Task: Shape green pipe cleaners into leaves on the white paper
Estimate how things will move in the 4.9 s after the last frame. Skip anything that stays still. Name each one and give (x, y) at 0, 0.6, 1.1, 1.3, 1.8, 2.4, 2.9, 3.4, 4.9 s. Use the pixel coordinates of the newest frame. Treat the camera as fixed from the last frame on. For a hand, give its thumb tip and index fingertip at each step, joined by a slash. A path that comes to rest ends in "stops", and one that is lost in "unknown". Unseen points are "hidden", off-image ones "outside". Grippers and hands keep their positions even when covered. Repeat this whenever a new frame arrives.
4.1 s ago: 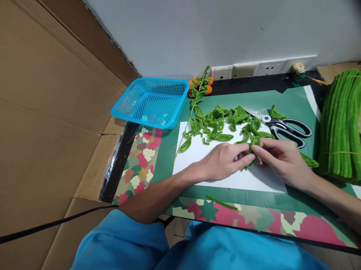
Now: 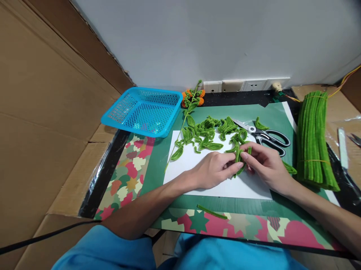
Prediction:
left hand: (244, 166)/(232, 174) (245, 168)/(234, 175) (245, 162)/(236, 168) (241, 155)/(232, 159) (241, 160)/(235, 161) (239, 154)/(232, 159) (238, 153)/(233, 154) (239, 154)/(231, 157) (239, 153)/(232, 161)
right hand: (239, 154)/(239, 158) (239, 159)/(238, 153) (245, 152)/(243, 146) (249, 145)/(250, 139) (245, 148)/(250, 143) (237, 157)/(239, 155) (239, 155)/(239, 156) stops

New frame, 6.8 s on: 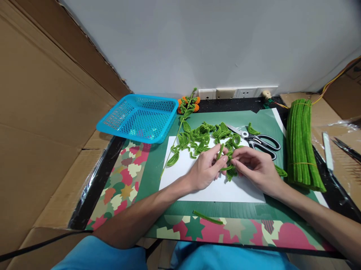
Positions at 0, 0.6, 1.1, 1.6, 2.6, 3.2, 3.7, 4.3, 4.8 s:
left hand: (230, 156)/(226, 159) (231, 157)/(227, 160) (230, 156)/(227, 158) (231, 158)/(226, 166) (232, 159)/(228, 161) (233, 161)/(226, 167) stops

